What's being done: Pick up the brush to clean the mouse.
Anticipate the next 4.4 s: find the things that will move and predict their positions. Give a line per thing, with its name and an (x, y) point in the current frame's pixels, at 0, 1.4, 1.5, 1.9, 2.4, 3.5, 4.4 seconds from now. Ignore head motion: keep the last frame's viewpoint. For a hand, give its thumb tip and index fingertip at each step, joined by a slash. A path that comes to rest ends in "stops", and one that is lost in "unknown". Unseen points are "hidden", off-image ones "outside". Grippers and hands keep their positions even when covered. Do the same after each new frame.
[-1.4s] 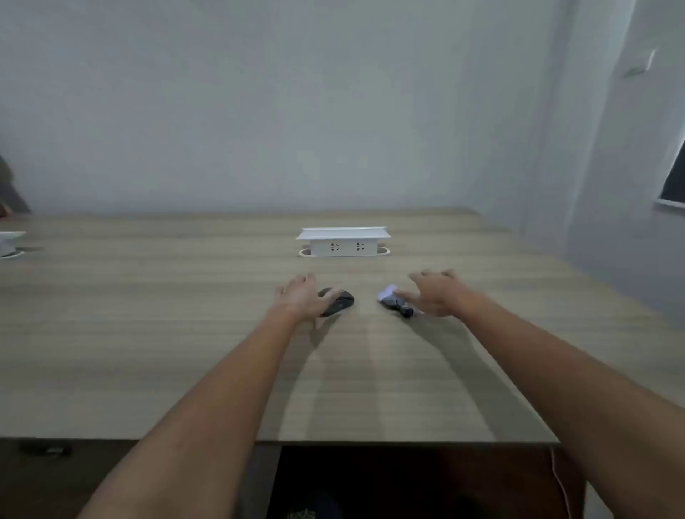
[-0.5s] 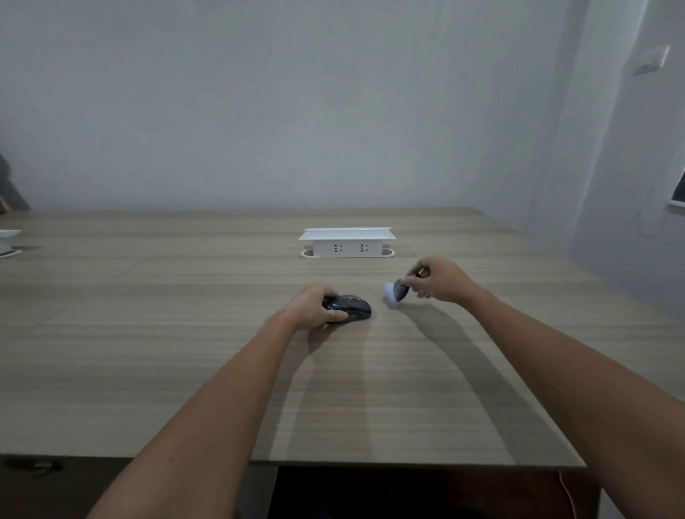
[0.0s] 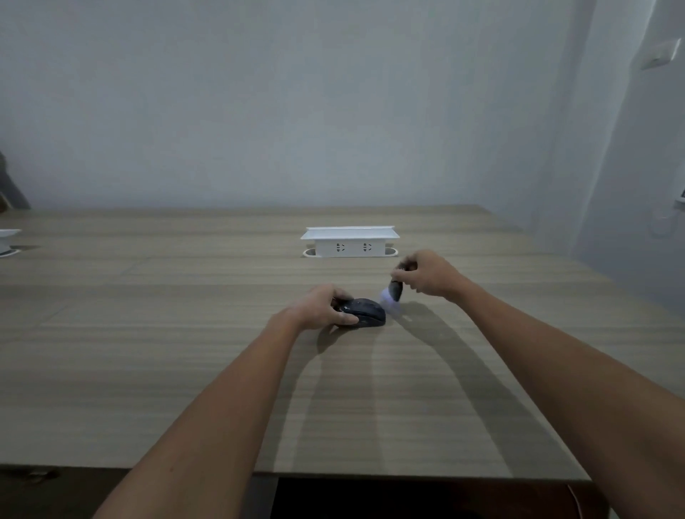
black-handled brush with pale bristles: (396, 289) (381, 293) (399, 294) (381, 284) (394, 295) (394, 294) (389, 288)
right hand: (395, 274)/(399, 282) (386, 280)/(390, 288) (395, 283)/(397, 290) (388, 275)/(391, 281) (395, 284)/(398, 288) (389, 284)/(394, 292) (382, 281)/(391, 289)

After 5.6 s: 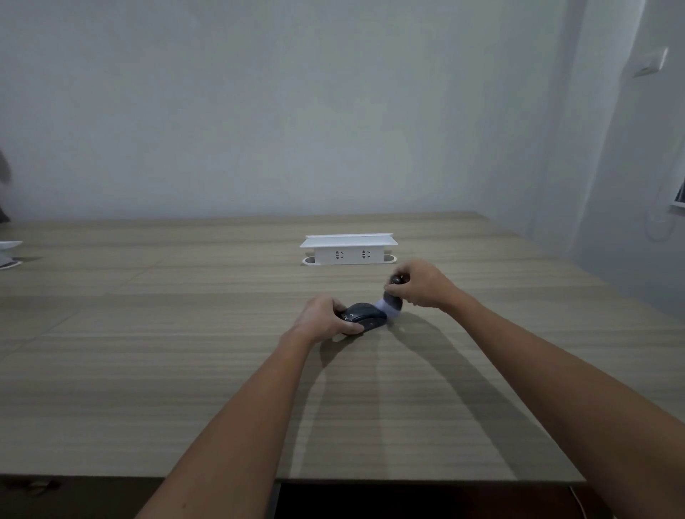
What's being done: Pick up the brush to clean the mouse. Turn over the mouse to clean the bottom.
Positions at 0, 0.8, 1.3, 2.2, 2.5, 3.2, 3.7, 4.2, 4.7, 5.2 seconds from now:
black-handled brush with pale bristles: (393, 300) (388, 296) (368, 303) (372, 293) (377, 295) (363, 295) (390, 295) (373, 298) (387, 298) (395, 312)
left hand: (362, 329)/(353, 323) (365, 330)/(354, 324) (363, 331)/(353, 322) (362, 330)/(350, 317) (362, 330)/(350, 318) (360, 329)/(351, 318) (362, 330)/(352, 318) (361, 331)/(350, 320) (356, 310)/(358, 304) (354, 306)/(362, 304)
right hand: (388, 288)/(390, 291) (380, 290)/(379, 294) (367, 296)/(371, 300) (366, 286)/(368, 292) (368, 285)/(372, 292) (361, 287)/(363, 292) (380, 286)/(385, 293) (373, 290)/(374, 293) (391, 291)/(393, 294) (394, 307)/(393, 306)

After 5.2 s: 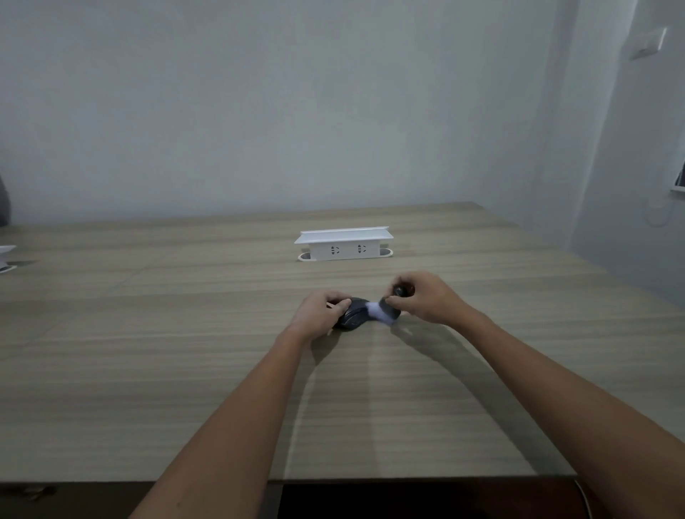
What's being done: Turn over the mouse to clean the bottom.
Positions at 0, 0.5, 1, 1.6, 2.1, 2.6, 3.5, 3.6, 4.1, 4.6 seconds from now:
black-handled brush with pale bristles: (390, 306) (373, 312) (382, 305) (384, 304) (378, 310) (380, 303) (390, 301) (379, 305) (392, 304) (382, 305)
left hand: (349, 301)/(357, 299) (348, 300)/(354, 298) (349, 300)/(353, 299) (349, 301)/(353, 299) (348, 302)/(353, 299) (349, 301)/(352, 298) (349, 301)/(354, 298) (348, 302)/(354, 298) (349, 303)/(353, 299) (350, 296)/(350, 316)
right hand: (389, 301)/(387, 300) (374, 305)/(375, 308) (378, 295)/(379, 299) (382, 293)/(383, 296) (377, 301)/(379, 303) (382, 294)/(382, 294) (388, 294)/(387, 294) (380, 298)/(381, 298) (390, 296)/(390, 297) (384, 295)/(382, 298)

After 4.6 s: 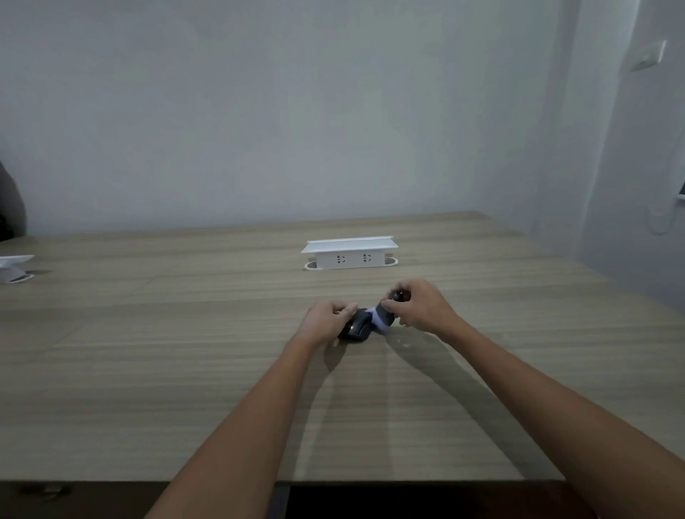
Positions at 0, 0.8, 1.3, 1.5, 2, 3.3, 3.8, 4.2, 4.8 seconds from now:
left hand: (355, 304)/(354, 324) (349, 338)/(359, 311) (350, 342)/(361, 310) (349, 341)/(361, 312) (350, 339)/(360, 310) (353, 317)/(350, 315) (353, 323)/(355, 312) stops
right hand: (388, 303)/(387, 306) (390, 297)/(391, 303) (403, 301)/(403, 305) (396, 308)/(395, 311) (396, 309)/(395, 310) (393, 310)/(391, 312) (394, 314)/(391, 316) (397, 308)/(395, 313) (391, 309)/(389, 314)

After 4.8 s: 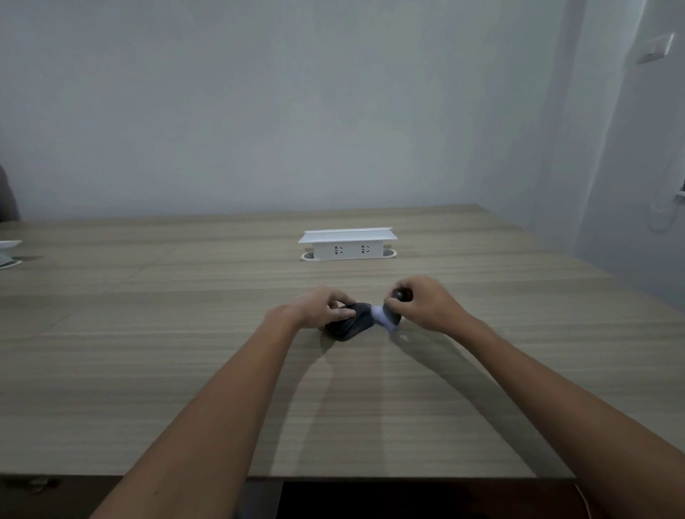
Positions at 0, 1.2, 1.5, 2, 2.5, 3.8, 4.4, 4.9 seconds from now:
black computer mouse: (350, 322) (345, 323) (346, 323) (349, 323) (352, 322) (365, 323) stops
black-handled brush with pale bristles: (392, 310) (374, 320) (377, 319) (383, 312) (391, 309) (399, 308) (407, 316) (386, 320)
left hand: (351, 312)/(354, 303) (353, 310)/(355, 306) (353, 311)/(355, 307) (352, 311)/(355, 306) (353, 311)/(356, 304) (354, 327)/(365, 303) stops
right hand: (390, 301)/(387, 307) (372, 309)/(373, 315) (376, 308)/(376, 313) (383, 300)/(383, 306) (387, 299)/(387, 305) (401, 294)/(399, 299) (405, 304)/(406, 315) (385, 304)/(386, 314)

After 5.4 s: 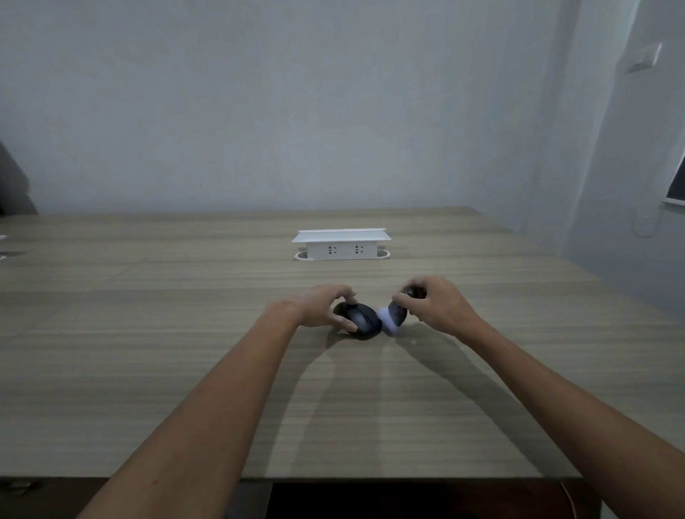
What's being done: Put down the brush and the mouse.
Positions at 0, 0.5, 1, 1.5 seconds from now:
black computer mouse: (359, 320) (341, 315) (341, 312) (344, 319)
left hand: (354, 328)/(353, 303) (332, 320)/(328, 307) (345, 317)/(335, 301) (344, 302)/(331, 297)
right hand: (401, 298)/(401, 311) (412, 296)/(411, 298) (402, 309)/(405, 316) (403, 305)/(403, 310)

